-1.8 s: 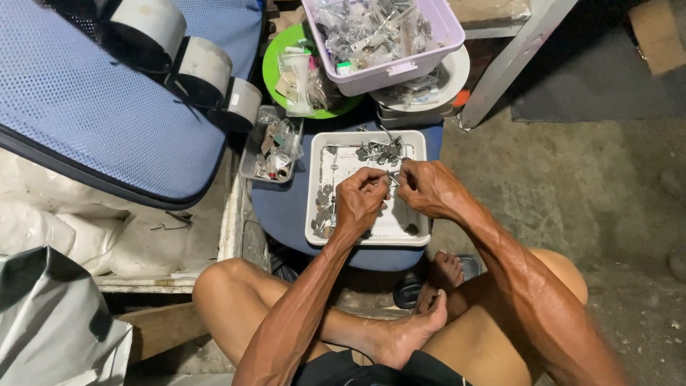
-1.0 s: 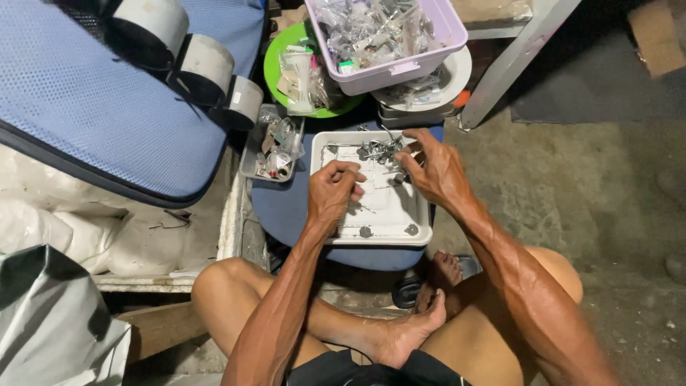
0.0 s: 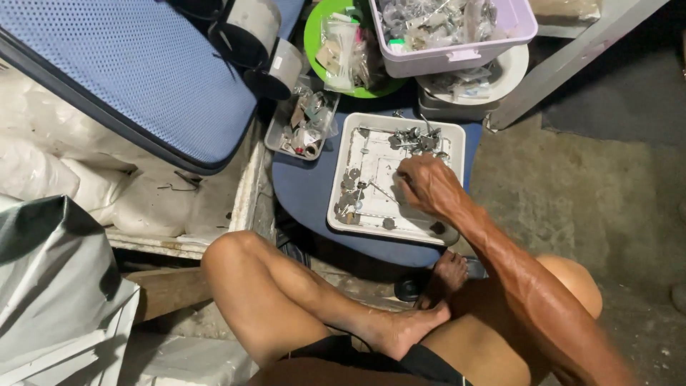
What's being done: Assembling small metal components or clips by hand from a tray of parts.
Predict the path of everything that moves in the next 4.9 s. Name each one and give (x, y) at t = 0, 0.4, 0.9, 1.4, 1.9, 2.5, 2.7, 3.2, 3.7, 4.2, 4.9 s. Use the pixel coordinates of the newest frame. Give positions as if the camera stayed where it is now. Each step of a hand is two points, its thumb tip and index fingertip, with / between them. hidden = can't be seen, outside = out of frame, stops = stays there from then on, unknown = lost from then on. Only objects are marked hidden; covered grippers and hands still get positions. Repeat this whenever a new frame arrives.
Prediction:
metal pin with round head: hidden hidden hidden (454, 150) (460, 151) (430, 164) (430, 164) (433, 164) (446, 154) hidden hidden
left hand: (441, 268)/(441, 266) (391, 168)/(390, 163) (373, 155)/(371, 152) (430, 158)/(433, 159) (432, 178)/(429, 176) (422, 155)/(419, 152) (421, 156)/(418, 152) (427, 162)/(428, 157) (404, 171)/(409, 164) (423, 188)/(423, 191) (429, 200)/(432, 198)
right hand: (403, 185)/(401, 180) (404, 204)/(408, 206) (440, 169)/(435, 164) (461, 152)/(454, 145) (468, 152)/(457, 144) (443, 172)/(430, 156) (442, 174)/(431, 160) (439, 172)/(435, 158) (454, 156)/(448, 149) (438, 168)/(436, 156) (435, 164)/(436, 162)

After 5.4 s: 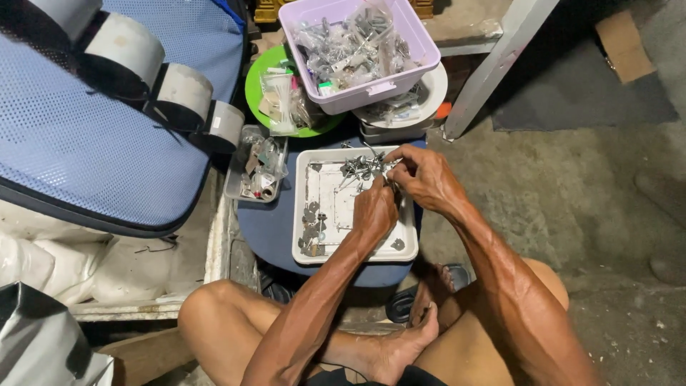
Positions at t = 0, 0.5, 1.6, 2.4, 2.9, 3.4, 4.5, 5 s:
metal pin with round head: (390, 166) (378, 173) (377, 174) hidden hidden hidden hidden hidden
left hand: (393, 205)/(389, 201) (370, 186)/(370, 183) (308, 211)/(323, 199) (347, 182)/(353, 172) (333, 187)/(330, 184) (316, 178)/(315, 174) (314, 184)/(313, 180) (322, 187)/(322, 186)
right hand: (393, 176)/(387, 164) (381, 172)/(381, 161) (377, 182)/(372, 169) (394, 196)/(380, 169) (386, 186)/(381, 174) (377, 195)/(376, 186) (373, 173)/(366, 172) (366, 188)/(358, 181)

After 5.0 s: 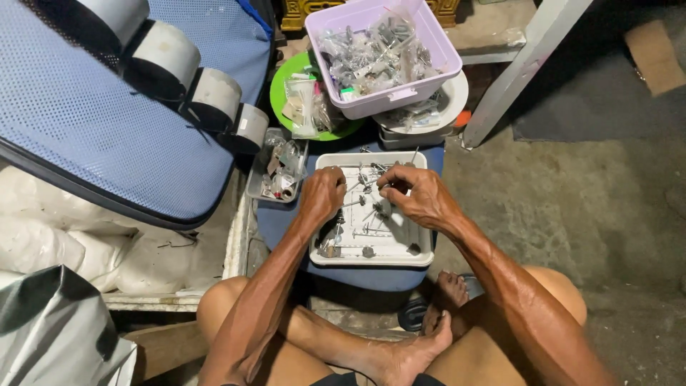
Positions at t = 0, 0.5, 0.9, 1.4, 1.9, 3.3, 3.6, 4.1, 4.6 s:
metal pin with round head: (379, 188) (372, 193) (378, 188) (396, 175) hidden hidden hidden hidden hidden
left hand: (341, 188)/(341, 188) (358, 183)/(357, 179) (373, 190)/(378, 183) (351, 191)/(357, 184) (354, 184)/(344, 188) (367, 255)/(358, 250) (379, 253)/(358, 246) (370, 251)/(360, 250) (331, 191)/(331, 193)
right hand: (385, 190)/(378, 182) (382, 197)/(375, 194) (384, 195)/(384, 188) (403, 186)/(393, 168) (392, 199)/(395, 197) (397, 184)/(395, 178) stops

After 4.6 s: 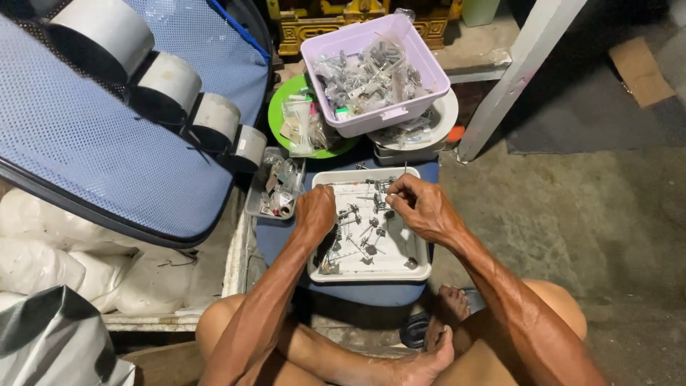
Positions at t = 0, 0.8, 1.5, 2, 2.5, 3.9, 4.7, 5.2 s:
left hand: (328, 207)/(328, 209) (354, 198)/(357, 194) (372, 202)/(373, 197) (345, 218)/(347, 212) (376, 212)/(380, 205) (323, 223)/(328, 221) (334, 233)/(331, 232) (322, 227)/(325, 224)
right hand: (393, 201)/(392, 196) (382, 205)/(376, 199) (384, 203)/(379, 192) (394, 206)/(389, 190) (381, 208)/(372, 194) (369, 246)/(369, 240) (354, 249)/(351, 247) (349, 224)/(348, 218)

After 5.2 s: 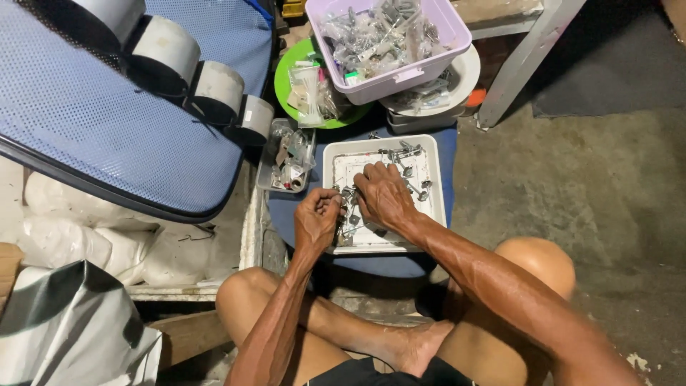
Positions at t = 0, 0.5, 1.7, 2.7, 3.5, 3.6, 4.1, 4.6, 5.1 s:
left hand: (335, 199)/(338, 196) (339, 205)/(340, 204) (362, 184)/(364, 179) (326, 195)/(328, 186) (347, 198)/(343, 198) (345, 200)/(343, 201) (363, 215)/(360, 215) (359, 201)/(352, 197) (343, 213)/(345, 207)
right hand: (363, 196)/(362, 189) (372, 209)/(366, 206) (403, 174)/(405, 164) (392, 187)/(390, 180) (374, 195)/(365, 195) (383, 190)/(376, 187) (386, 218)/(373, 212) (388, 190)/(389, 184) (368, 210)/(366, 203)

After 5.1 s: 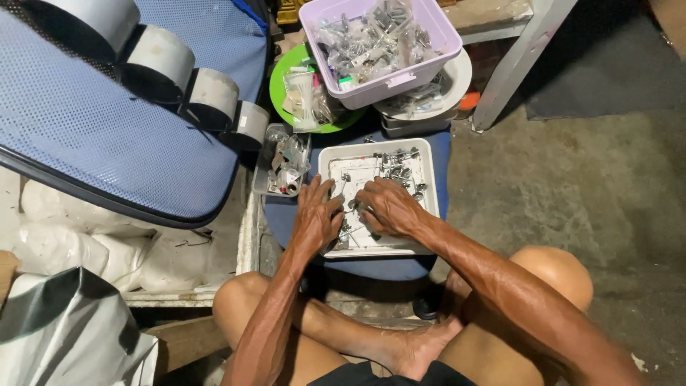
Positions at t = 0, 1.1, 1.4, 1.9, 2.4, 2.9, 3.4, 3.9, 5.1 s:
small grey metal disc: hidden (348, 193) (348, 193) (352, 195) (363, 194) hidden hidden hidden hidden
metal pin with round head: hidden (361, 201) (362, 202) (362, 204) (366, 195) (399, 163) hidden hidden hidden
metal pin with round head: hidden hidden hidden hidden hidden hidden hidden (404, 165) (387, 182)
left hand: (339, 215)/(341, 209) (348, 195)/(349, 193) (343, 198)/(345, 193) (347, 199)/(349, 195) (356, 198)/(359, 192) (357, 217)/(355, 212) (367, 187)/(366, 184) (371, 166)/(369, 168) (379, 189)/(383, 189)
right hand: (364, 212)/(361, 205) (368, 200)/(360, 200) (368, 201)/(361, 200) (368, 202)/(361, 201) (371, 199)/(366, 194) (404, 168)/(397, 158) (409, 186)/(407, 190) (407, 173)/(410, 173) (394, 179)/(393, 174)

